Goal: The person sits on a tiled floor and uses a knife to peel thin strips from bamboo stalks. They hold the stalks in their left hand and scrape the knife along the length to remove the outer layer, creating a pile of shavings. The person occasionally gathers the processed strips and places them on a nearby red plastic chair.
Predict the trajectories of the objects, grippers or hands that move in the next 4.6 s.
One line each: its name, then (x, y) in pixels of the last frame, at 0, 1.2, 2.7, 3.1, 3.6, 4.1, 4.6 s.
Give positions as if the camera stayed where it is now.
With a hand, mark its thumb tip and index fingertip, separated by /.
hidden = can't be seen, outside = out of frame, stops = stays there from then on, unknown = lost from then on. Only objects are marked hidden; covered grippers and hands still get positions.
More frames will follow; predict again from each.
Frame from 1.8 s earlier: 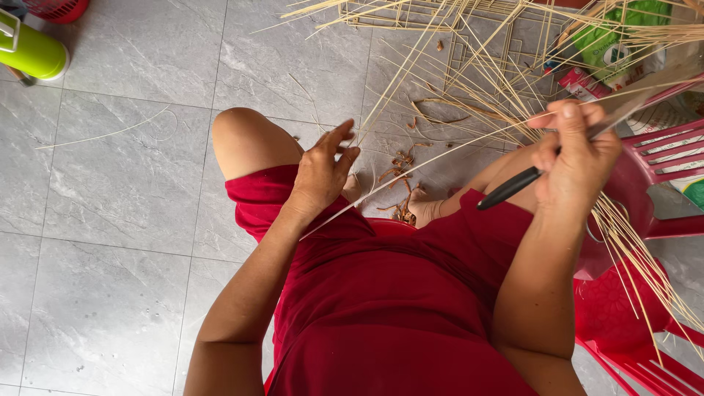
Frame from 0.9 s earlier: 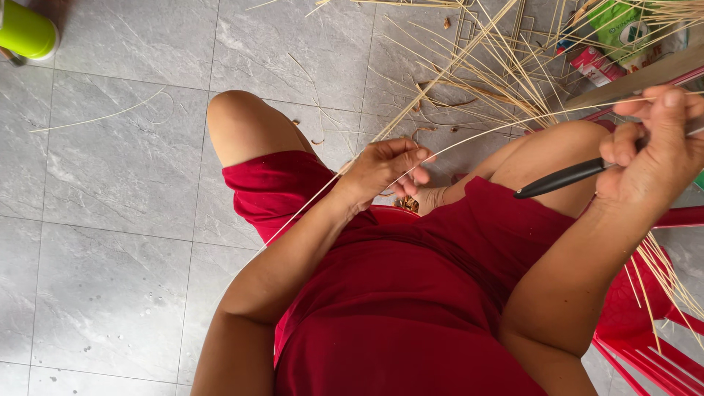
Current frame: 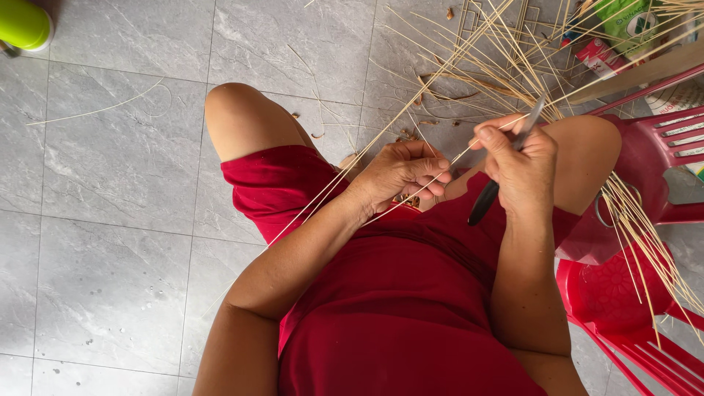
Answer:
black-handled knife: (508, 160) (655, 165) (495, 162) (495, 156) (512, 151) (494, 169) (461, 183)
long thin bamboo strip: (539, 109) (550, 134) (512, 84) (507, 82) (511, 102) (447, 90) (441, 55)
left hand: (444, 163)/(445, 165) (322, 176)/(314, 181) (448, 130)/(456, 134) (442, 114)/(452, 120) (432, 143)/(440, 136) (426, 107)/(436, 117) (430, 59)/(446, 63)
right hand: (484, 129)/(485, 129) (699, 114)/(688, 120) (467, 133)/(465, 126) (469, 124)/(469, 125) (492, 116)/(493, 122) (469, 145)/(467, 145) (433, 165)/(432, 168)

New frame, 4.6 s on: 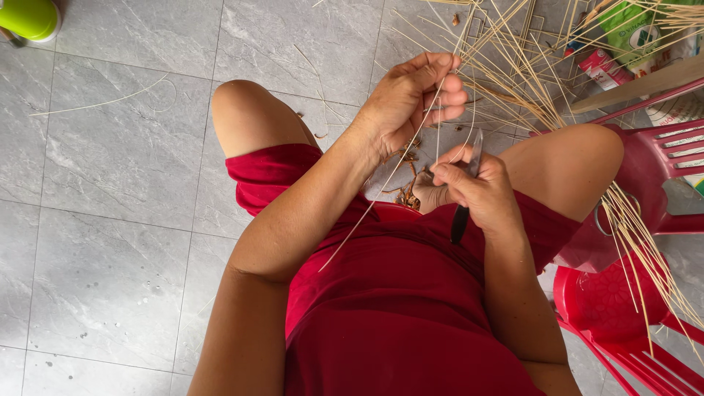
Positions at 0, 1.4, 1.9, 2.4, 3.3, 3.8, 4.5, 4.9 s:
black-handled knife: (469, 185) (427, 189) (417, 199) (462, 181) (422, 174) (422, 169) (544, 132) (617, 134)
long thin bamboo strip: (453, 57) (419, 32) hidden hidden (476, 68) (474, 86) (522, 109) (593, 107)
right hand: (441, 166)/(440, 170) (400, 193)/(402, 197) (389, 209)/(395, 214) (441, 164)/(441, 164) (415, 160)/(396, 128) (409, 165)/(404, 139) (542, 121)/(542, 99) (622, 115)/(625, 92)

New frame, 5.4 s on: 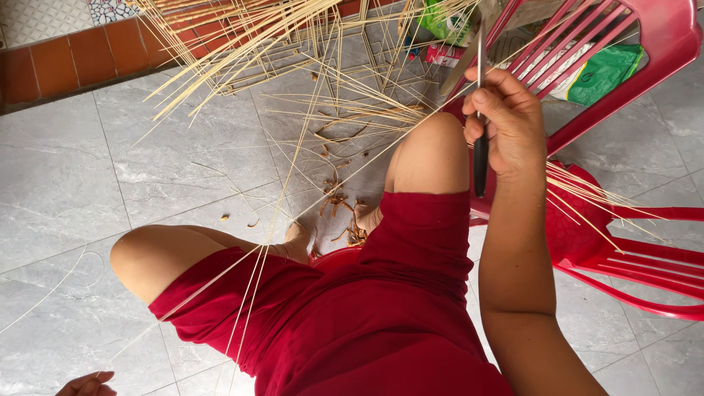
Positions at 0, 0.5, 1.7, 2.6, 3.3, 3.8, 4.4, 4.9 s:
black-handled knife: (481, 110) (445, 128) (294, 234) (302, 216) (290, 242) (297, 218) (281, 260) (280, 248)
long thin bamboo strip: (412, 130) (277, 126) (272, 187) (275, 185) (269, 179) (266, 170) (251, 178) (256, 163)
left hand: (112, 352)/(125, 350) (124, 327)/(141, 319) (233, 275)/(241, 266) (232, 277)/(236, 264) (231, 283)/(237, 273) (191, 322)/(197, 312) (235, 282)/(241, 267) (211, 317)/(207, 294)
right hand: (478, 92)/(474, 75) (443, 114)/(432, 83) (280, 235)/(255, 214) (289, 215)/(264, 188) (279, 246)/(246, 217) (284, 217)/(253, 192) (269, 256)/(236, 234) (267, 243)/(236, 216)

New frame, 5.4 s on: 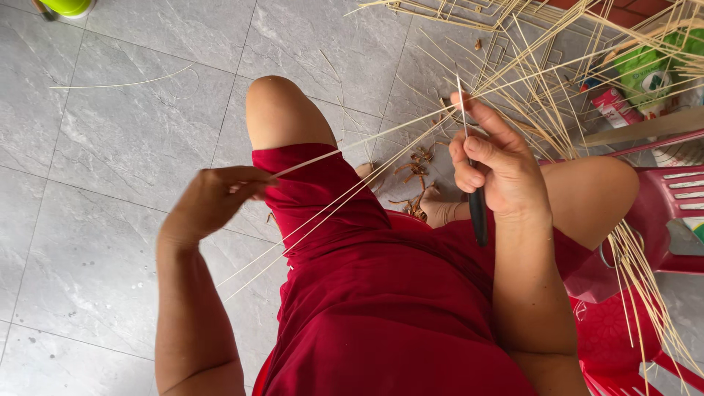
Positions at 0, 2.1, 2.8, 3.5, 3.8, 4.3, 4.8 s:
black-handled knife: (471, 161) outside (690, 251) (637, 208) (527, 159) (508, 148) (503, 155)
long thin bamboo strip: (473, 97) outside (663, 193) hidden hidden hidden hidden
long thin bamboo strip: (468, 101) (468, 101) (482, 90) (498, 79) (492, 77) (503, 70) (527, 85)
left hand: (272, 185)/(281, 176) outside (535, 113)/(549, 95) (419, 147)/(421, 145) (413, 141)/(411, 140) (411, 148)/(417, 148) (407, 163)/(413, 162)
right hand: (467, 143)/(453, 102) outside outside (656, 173)/(647, 159) (524, 130)/(517, 113) (526, 122)/(508, 90) (507, 138)/(498, 98)

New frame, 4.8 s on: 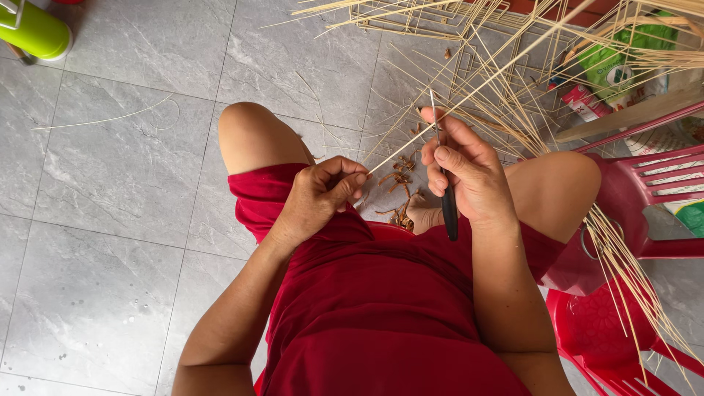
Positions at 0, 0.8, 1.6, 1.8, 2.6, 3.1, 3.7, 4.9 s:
black-handled knife: (442, 165) (574, 137) (421, 192) (442, 185) (599, 151) (479, 187) (441, 185) (438, 192)
long thin bamboo strip: (473, 95) (521, 119) (498, 126) (495, 118) (479, 143) (439, 97) (476, 118) (479, 125)
left hand: (357, 180)/(364, 179) (261, 202)/(267, 196) (330, 184)/(336, 188) (321, 188)/(328, 193) (269, 197)/(277, 199) (323, 171)/(328, 171) (350, 173)/(351, 170) (360, 180)/(363, 181)
right hand: (442, 149)/(432, 112) (587, 126)/(576, 92) (416, 184)/(406, 142) (436, 170)/(422, 138) (618, 132)/(607, 108) (478, 169)/(476, 128) (436, 168)/(424, 136) (434, 179)/(422, 148)

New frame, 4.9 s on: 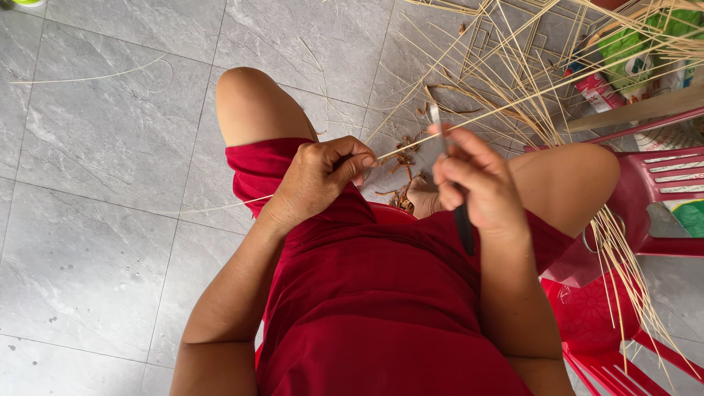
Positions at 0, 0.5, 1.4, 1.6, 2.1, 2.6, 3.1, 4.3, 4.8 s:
black-handled knife: (452, 178) (525, 158) (415, 184) (455, 168) (491, 163) (455, 168) (493, 166) (535, 137) (444, 177)
long thin bamboo strip: (500, 109) (493, 93) (494, 115) (488, 106) (488, 99) (494, 100) (490, 99) (481, 99) (490, 102)
left hand: (371, 160)/(373, 162) (361, 154)/(365, 154) (365, 162)/(366, 156) (354, 163)/(356, 155) (358, 159)/(365, 160) (366, 163)/(371, 164) (375, 161)/(380, 161) (361, 163)/(365, 158) (377, 165)/(379, 158)
right hand: (449, 164)/(438, 130) (521, 145)/(522, 99) (407, 175)/(397, 139) (451, 154)/(445, 117) (488, 146)/(483, 103) (451, 157)/(438, 122) (490, 149)/(483, 109) (535, 127)/(532, 82) (434, 164)/(424, 128)

